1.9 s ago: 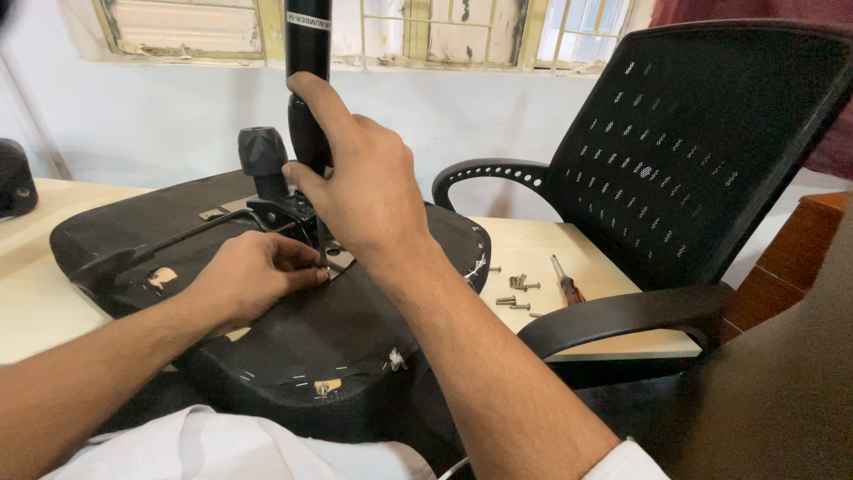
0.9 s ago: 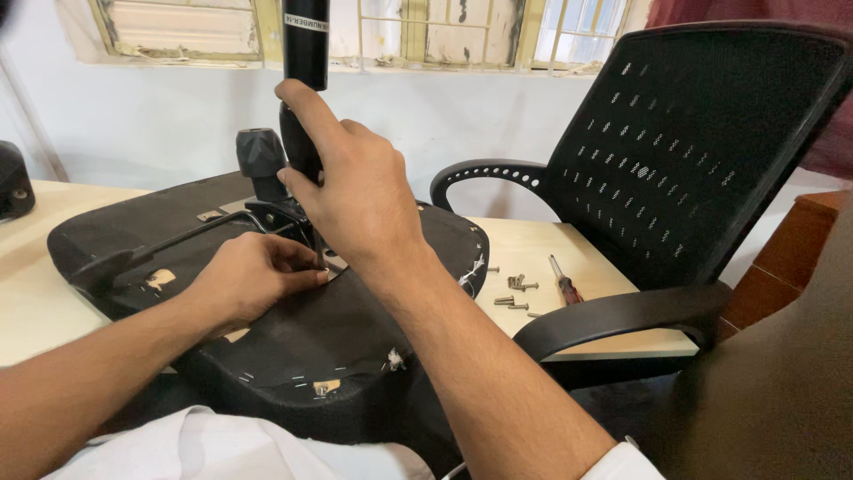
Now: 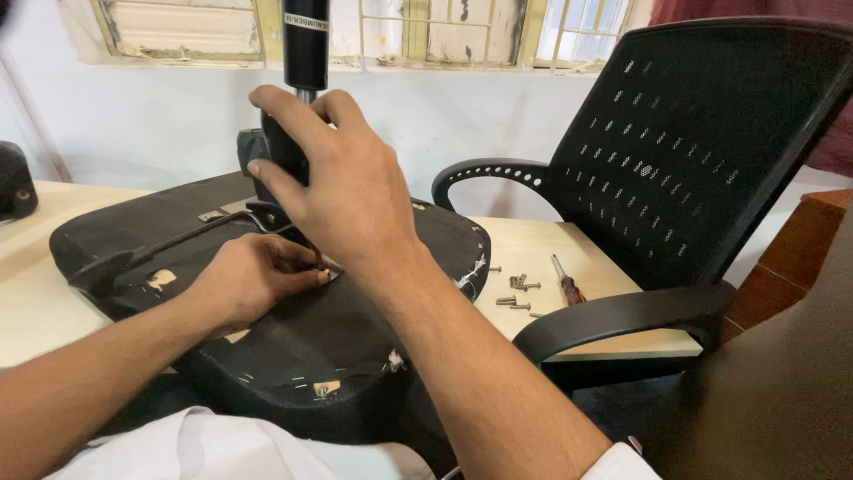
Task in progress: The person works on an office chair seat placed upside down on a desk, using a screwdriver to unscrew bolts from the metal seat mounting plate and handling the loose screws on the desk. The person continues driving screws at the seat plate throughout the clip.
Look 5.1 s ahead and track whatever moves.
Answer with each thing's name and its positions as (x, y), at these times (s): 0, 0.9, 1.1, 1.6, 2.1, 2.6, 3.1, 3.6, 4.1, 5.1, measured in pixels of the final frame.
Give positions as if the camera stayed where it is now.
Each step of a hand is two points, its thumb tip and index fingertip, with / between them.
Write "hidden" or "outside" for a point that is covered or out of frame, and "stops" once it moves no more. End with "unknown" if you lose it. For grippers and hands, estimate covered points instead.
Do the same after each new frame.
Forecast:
right hand: (258, 167)/(256, 87) (277, 154)/(285, 90) (265, 153)/(284, 100) (271, 140)/(272, 92) (264, 150)/(255, 96) (265, 161)/(259, 83) (273, 155)/(274, 80) (263, 163)/(259, 82) (286, 162)/(275, 82) (286, 147)/(282, 84)

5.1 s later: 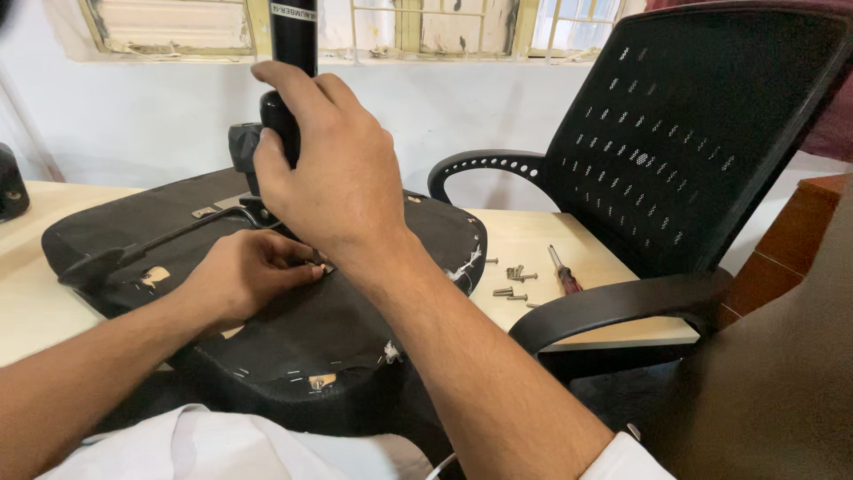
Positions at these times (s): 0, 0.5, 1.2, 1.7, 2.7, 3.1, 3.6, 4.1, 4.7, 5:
black-handled screwdriver: (289, 147) (288, 145) (282, 151) (286, 142) (284, 135) (280, 136) (292, 134) (272, 145) (286, 141) (292, 140)
right hand: (269, 137)/(263, 72) (266, 135)/(262, 68) (251, 140)/(253, 87) (263, 134)/(245, 80) (241, 138)/(246, 90) (257, 135)/(243, 81) (262, 130)/(259, 75) (254, 152)/(228, 85) (256, 139)/(247, 81) (279, 137)/(255, 73)

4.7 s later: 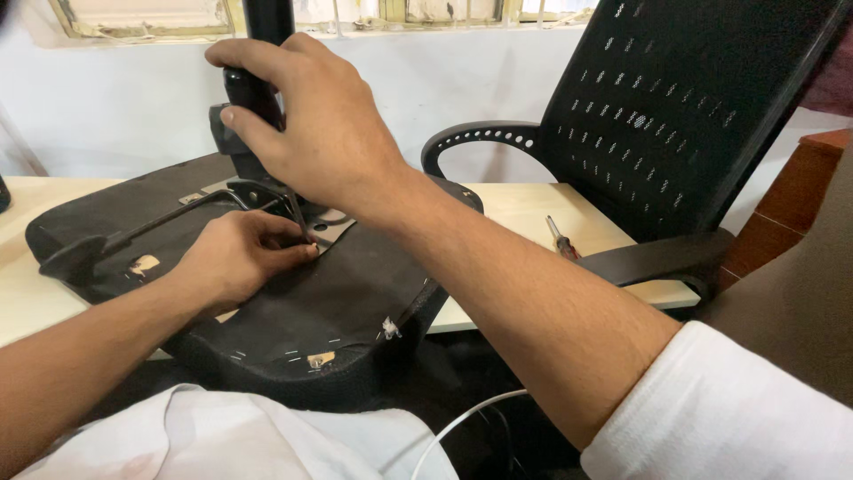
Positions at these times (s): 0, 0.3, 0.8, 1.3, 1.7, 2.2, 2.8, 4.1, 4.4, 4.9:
black-handled screwdriver: (264, 113) (270, 111) (263, 114) (262, 109) (267, 110) (251, 114) (217, 128) (236, 107) (252, 112) (277, 112)
right hand: (232, 111)/(217, 49) (256, 109)/(225, 40) (239, 123)/(205, 32) (232, 112)/(223, 47) (233, 114)/(225, 52) (221, 112)/(196, 43) (205, 138)/(171, 67) (214, 110)/(201, 40) (216, 116)/(217, 54) (235, 112)/(228, 44)

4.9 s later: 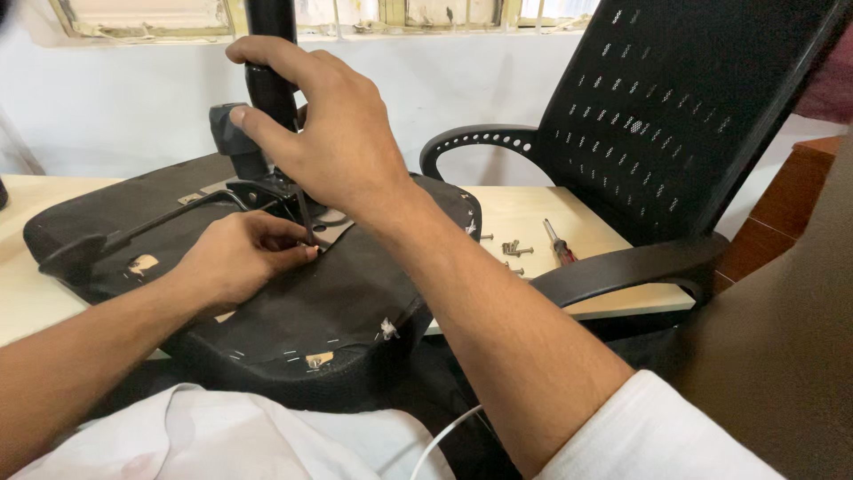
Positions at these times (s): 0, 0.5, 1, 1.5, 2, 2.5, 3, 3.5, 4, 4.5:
black-handled screwdriver: (279, 112) (284, 117) (289, 102) (285, 105) (283, 149) (309, 160) (308, 159) (328, 165) (335, 169) (320, 174)
right hand: (236, 111)/(231, 45) (252, 113)/(248, 45) (261, 97)/(259, 38) (261, 110)/(257, 45) (271, 120)/(245, 53) (289, 126)/(278, 63) (291, 122)/(302, 71) (319, 137)/(321, 89) (340, 139)/(349, 120) (309, 142)/(307, 88)

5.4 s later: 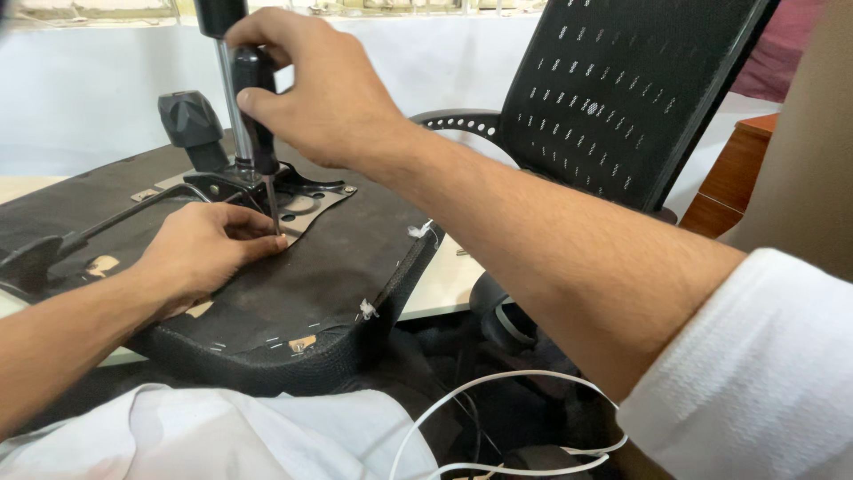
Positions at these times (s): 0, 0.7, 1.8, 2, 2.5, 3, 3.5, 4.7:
black-handled screwdriver: (260, 136) (246, 141) (244, 94) (247, 95) (258, 125) (248, 98) (257, 135) (235, 104)
right hand: (239, 93)/(224, 30) (228, 92)/(199, 30) (233, 95)/(203, 29) (229, 93)/(202, 26) (243, 90)/(216, 30) (214, 98)/(207, 44) (246, 90)/(220, 21) (206, 113)/(194, 45)

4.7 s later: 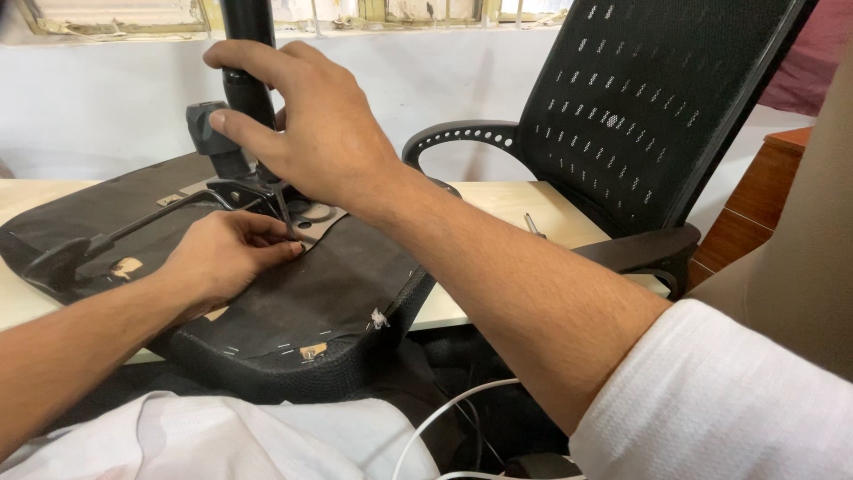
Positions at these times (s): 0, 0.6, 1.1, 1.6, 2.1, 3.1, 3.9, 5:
black-handled screwdriver: (257, 113) (246, 112) (252, 105) (242, 118) (251, 110) (260, 114) (250, 114) (280, 123)
right hand: (230, 122)/(220, 57) (220, 121)/(203, 49) (228, 105)/(215, 46) (205, 121)/(193, 61) (233, 111)/(207, 54) (226, 114)/(203, 49) (220, 117)/(205, 67) (268, 127)/(248, 49)

